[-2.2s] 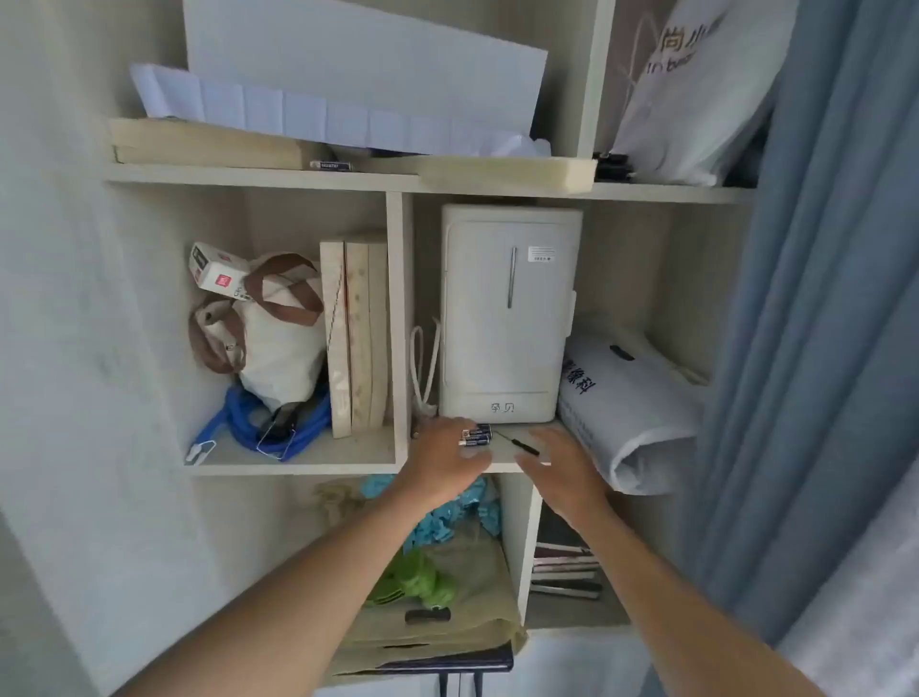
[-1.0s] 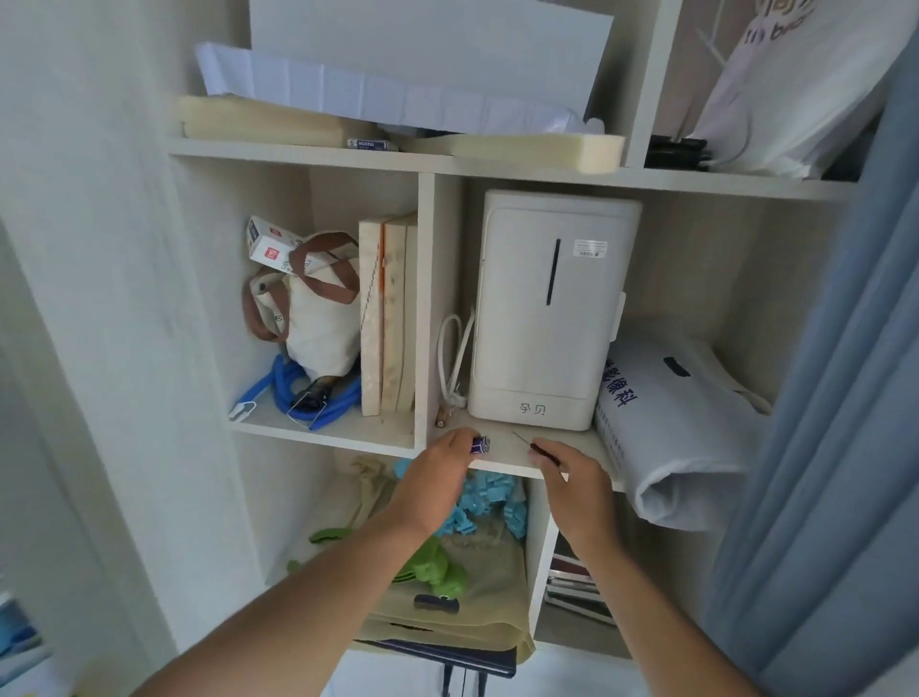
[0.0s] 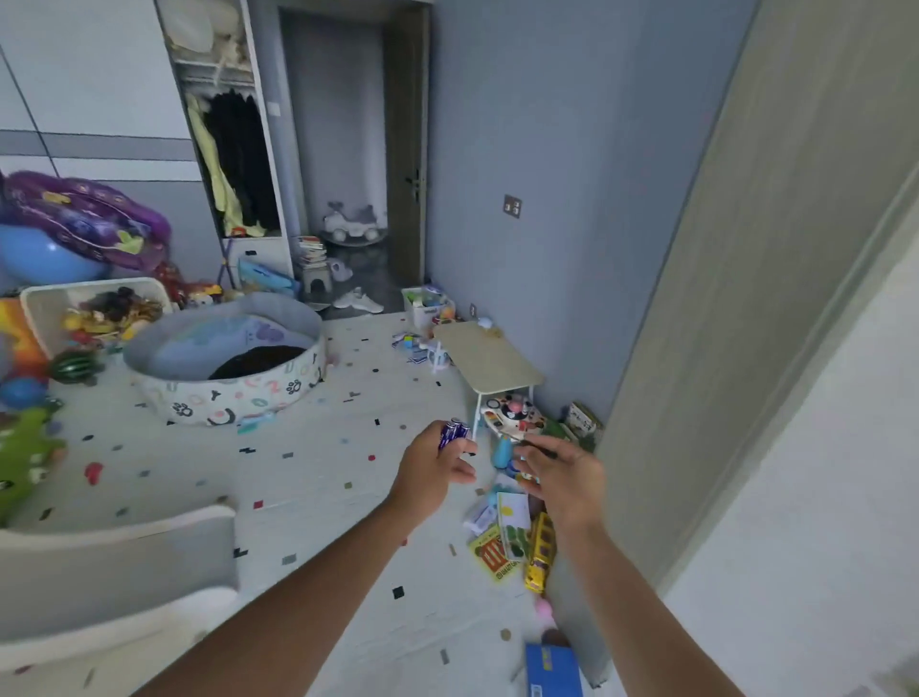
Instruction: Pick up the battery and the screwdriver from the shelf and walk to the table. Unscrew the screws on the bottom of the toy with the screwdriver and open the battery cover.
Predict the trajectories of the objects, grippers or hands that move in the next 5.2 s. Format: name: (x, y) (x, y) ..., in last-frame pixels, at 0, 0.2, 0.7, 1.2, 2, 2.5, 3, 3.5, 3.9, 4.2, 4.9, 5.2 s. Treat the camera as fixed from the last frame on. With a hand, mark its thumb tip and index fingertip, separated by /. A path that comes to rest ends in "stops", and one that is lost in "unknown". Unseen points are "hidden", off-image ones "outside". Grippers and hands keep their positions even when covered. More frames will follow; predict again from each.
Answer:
bunch of dark blue batteries: (454, 433) (402, 402) (381, 323) (385, 279) (424, 268) (447, 283) (459, 325) (463, 338) stops
small black screwdriver: (533, 446) (476, 407) (424, 314) (414, 272) (440, 266) (459, 285) (466, 328) (469, 339) stops
left hand: (454, 444)/(465, 443) (401, 410)/(410, 409) (382, 325)/(387, 325) (384, 280)/(388, 280) (422, 268)/(424, 271) (445, 282)/(447, 283) (457, 324)/(459, 324) (459, 335)/(467, 333) (460, 335)/(469, 333) (460, 332)/(469, 334) (463, 324)/(472, 325) (474, 316)/(481, 313)
right hand: (527, 455)/(521, 442) (468, 415)/(465, 403) (421, 319)/(421, 313) (413, 276)/(413, 271) (438, 267)/(440, 266) (457, 286)/(459, 285) (465, 329)/(466, 327) (467, 340)/(469, 338) stops

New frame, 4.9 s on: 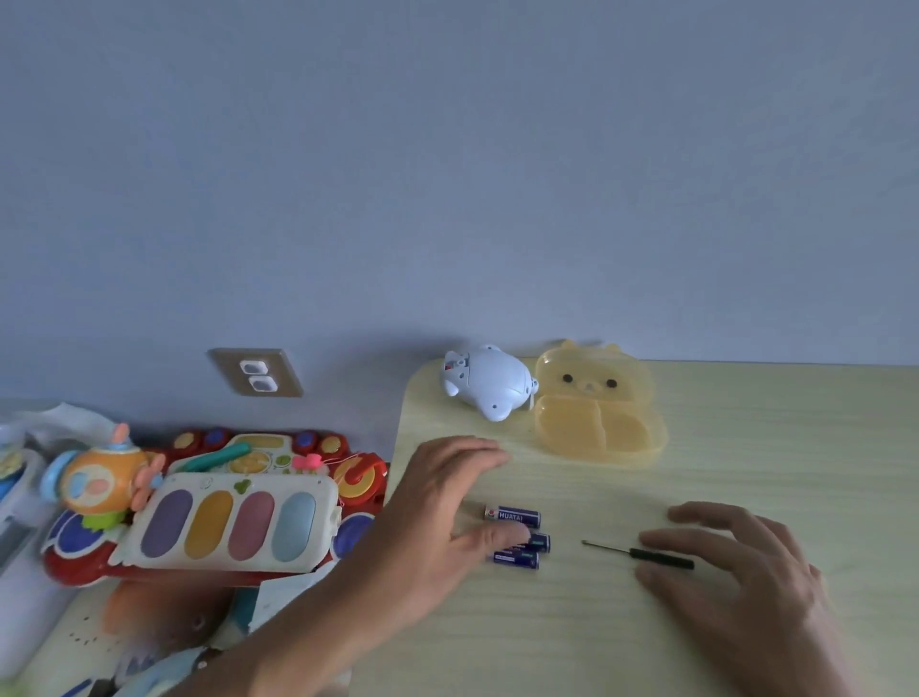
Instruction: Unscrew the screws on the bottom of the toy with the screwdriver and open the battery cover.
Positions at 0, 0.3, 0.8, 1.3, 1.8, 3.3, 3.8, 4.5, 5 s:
small black screwdriver: (639, 553) (646, 551) (490, 329) (485, 332) (471, 323) (457, 337) (459, 328) (453, 329) (452, 333)
pale blue animal toy: (490, 382) (490, 382) (491, 379) (489, 384) (483, 387) (471, 373) (477, 378) stops
left hand: (532, 525)/(513, 450) (490, 395)/(460, 346) (506, 384)/(475, 344) (511, 387)/(476, 349) (509, 382)/(475, 349) (504, 381)/(481, 358) (497, 388)/(474, 343) (495, 386)/(479, 357) (495, 386)/(481, 356)
right hand: (627, 584)/(637, 545) (649, 564)/(653, 541) (501, 318)/(498, 328) (491, 307)/(491, 332) (462, 323)/(454, 312) (465, 319)/(433, 312) (466, 321)/(451, 316) (452, 333)/(438, 316) (449, 331)/(446, 334)

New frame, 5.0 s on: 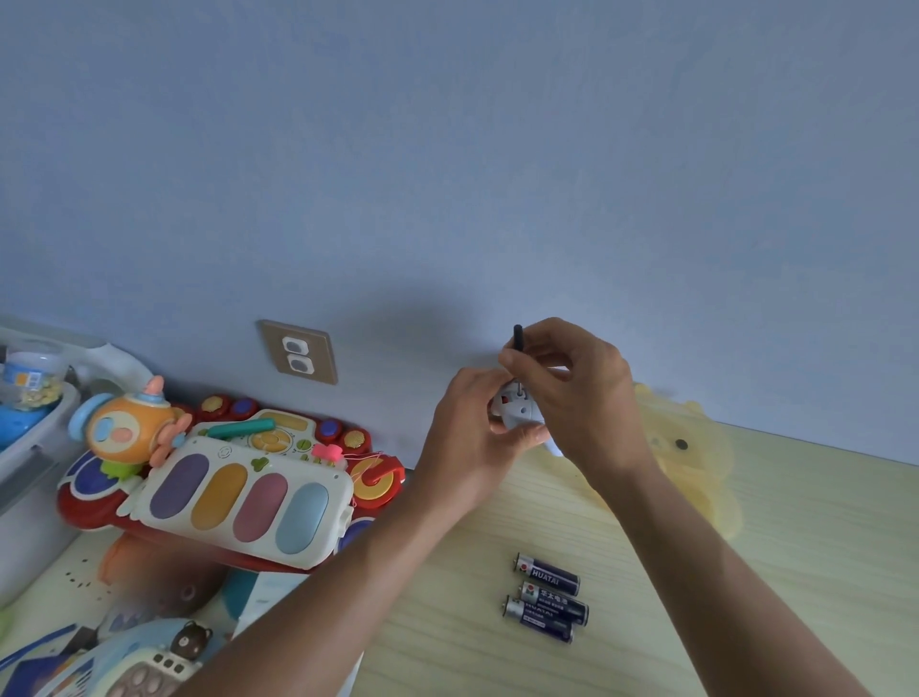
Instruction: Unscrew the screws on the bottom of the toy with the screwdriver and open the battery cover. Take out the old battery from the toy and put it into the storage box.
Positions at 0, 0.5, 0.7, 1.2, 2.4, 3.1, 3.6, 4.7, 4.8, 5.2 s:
small black screwdriver: (518, 354) (639, 375) (794, 480) (801, 581) (811, 610) stops
pale blue animal toy: (526, 411) (540, 404) (543, 404) stops
pale blue battery cover: hidden (558, 398) (563, 401) (565, 402) (550, 388) (563, 387) (812, 447) hidden hidden hidden
left hand: (548, 418)/(539, 383) (545, 428)/(525, 368) (544, 430)/(524, 371) (543, 429)/(529, 372) (539, 429)/(527, 397) (541, 427)/(536, 376) (538, 434)/(526, 377) (528, 434)/(525, 373) stops
right hand: (513, 351)/(509, 353) (638, 367)/(627, 342) (781, 466)/(779, 440) (793, 591)/(790, 561) (542, 407)/(512, 391) (551, 404)/(526, 380) (786, 438)/(784, 409) (561, 382)/(528, 378) (565, 386)/(527, 379) (565, 386)/(519, 379)

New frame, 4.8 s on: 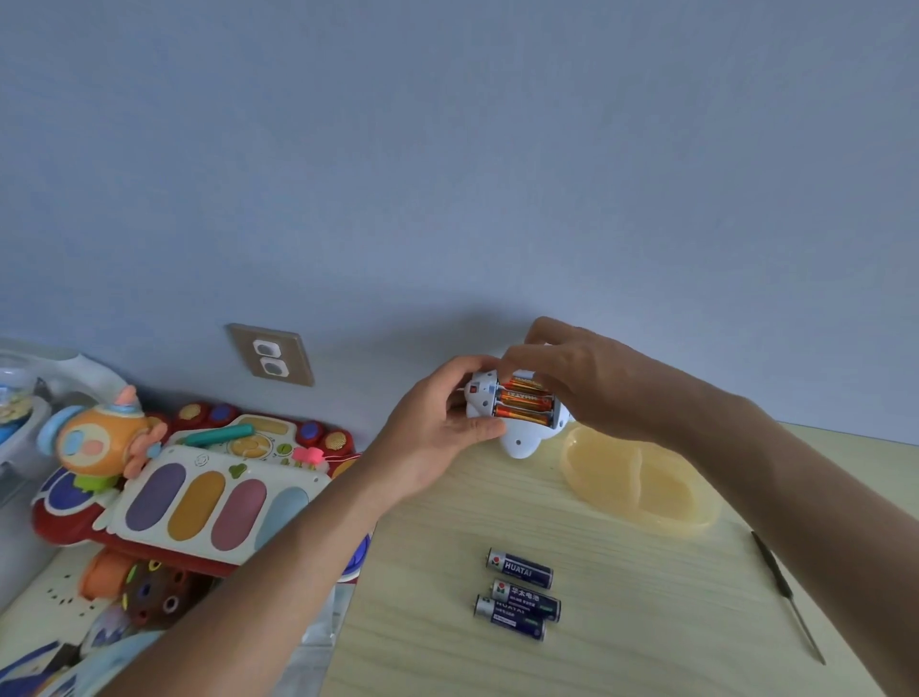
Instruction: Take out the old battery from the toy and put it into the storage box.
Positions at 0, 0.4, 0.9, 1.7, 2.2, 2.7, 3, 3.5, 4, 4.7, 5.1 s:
pale blue animal toy: (517, 407) (517, 404) (517, 407) (519, 402) (518, 396) (535, 405) (538, 408) (534, 409) (558, 389) (538, 389) (538, 384)
orange battery: (523, 385) (526, 384) (526, 364) (602, 476) (617, 488) stops
orange battery: (524, 400) (524, 399) (521, 399) (525, 396) (521, 394) (527, 401) (529, 401) (526, 376) (554, 418) (606, 474) (589, 481)
orange battery: (523, 414) (521, 413) (524, 412) (524, 412) (522, 408) (527, 412) (529, 414) (533, 414) (539, 411) (546, 408) (564, 403)
left hand: (501, 428)/(498, 367) (498, 424)/(496, 370) (499, 426)/(499, 366) (506, 427)/(498, 368) (503, 421)/(498, 364) (509, 428)/(545, 399) (520, 429)/(547, 397) (528, 383)/(528, 375) (560, 396)/(559, 385) (613, 473)/(609, 453) (618, 483)/(598, 439)
right hand: (537, 377)/(498, 372) (538, 378)/(490, 373) (513, 370)/(518, 369) (597, 440)/(612, 453) (506, 442)/(527, 344) (511, 444)/(513, 378) (515, 450)/(525, 396) (507, 452)/(521, 388) (527, 430)/(525, 369) (548, 427)/(548, 355) (545, 432)/(546, 350)

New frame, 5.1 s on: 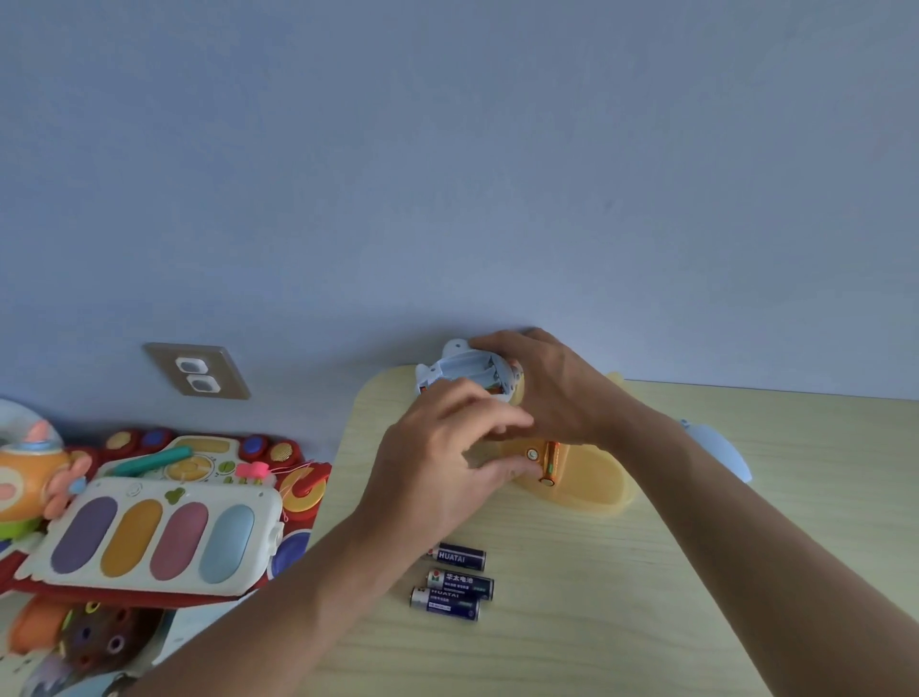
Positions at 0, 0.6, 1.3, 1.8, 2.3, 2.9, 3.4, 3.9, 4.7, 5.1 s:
pale blue animal toy: (467, 374) (468, 387) (452, 385) (451, 385) (438, 398) (437, 394) (443, 393) (449, 395) (456, 390) (454, 384)
orange battery: (492, 389) (474, 394) (466, 397) (455, 392) (452, 409) (453, 405) (442, 405) (529, 388) (540, 460) (540, 460)
left hand: (540, 460)/(520, 420) (443, 385)/(483, 390) (442, 423)/(456, 357) (454, 413)/(449, 348) (451, 424)/(449, 351) (455, 423)/(458, 363) (463, 439)/(445, 353) (466, 436)/(445, 349) (474, 415)/(451, 348) (539, 516)/(542, 340)
right hand: (474, 420)/(474, 339) (453, 427)/(454, 355) (450, 430)/(473, 360) (453, 432)/(440, 385) (440, 439)/(422, 400) (431, 425)/(428, 400) (443, 407)/(440, 396) (524, 366)/(531, 359) (549, 434)/(554, 410) (582, 546)/(618, 360)

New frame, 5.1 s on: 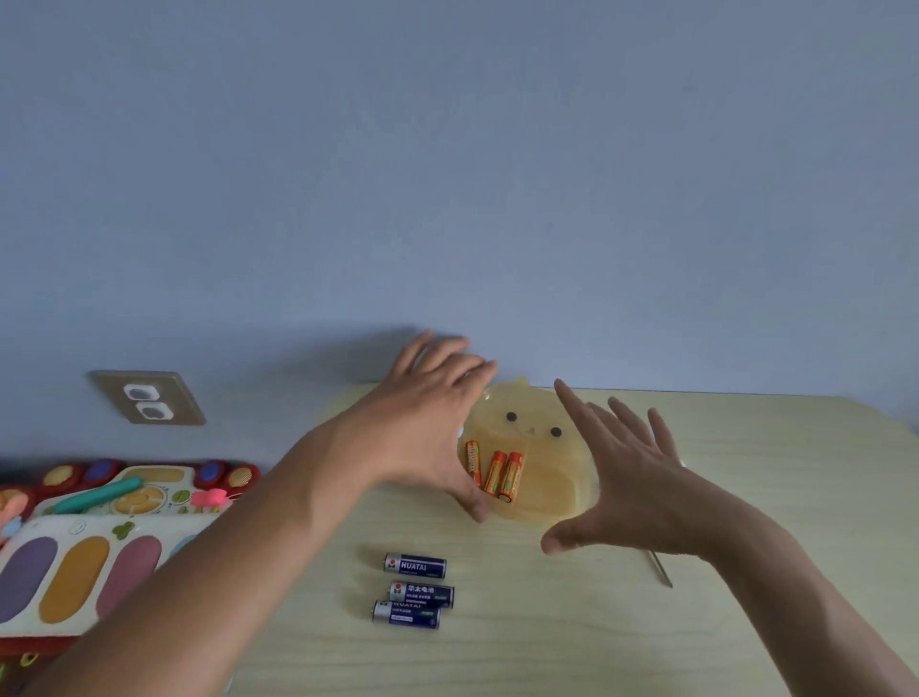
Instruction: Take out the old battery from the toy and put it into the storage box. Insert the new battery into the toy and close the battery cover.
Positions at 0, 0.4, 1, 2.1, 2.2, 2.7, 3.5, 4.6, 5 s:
dark blue battery: (415, 565) (415, 565) (415, 565) (415, 565) (415, 565) (416, 487) (418, 383) (423, 398) (421, 397)
pale blue animal toy: (410, 401) (407, 395) (407, 395) (407, 395) (407, 395) (398, 408) (396, 421) (399, 419) (403, 420)
yellow bear storage box: (528, 451) (539, 438) (554, 450) (545, 452) stops
left hand: (495, 522)/(495, 355) (502, 507)/(500, 341) (521, 482)/(533, 424) (448, 417)/(368, 357) (458, 416)/(383, 355) (411, 442)/(407, 375) (419, 443)/(412, 378) (416, 438)/(411, 381) (415, 436)/(408, 376)
right hand: (536, 548)/(563, 371) (551, 520)/(598, 353) (582, 497)/(586, 448) (399, 546)/(386, 515) (394, 543)/(380, 517) (401, 563)/(376, 556) (426, 387)/(412, 381) (419, 399)/(403, 400) (407, 610)/(374, 587)

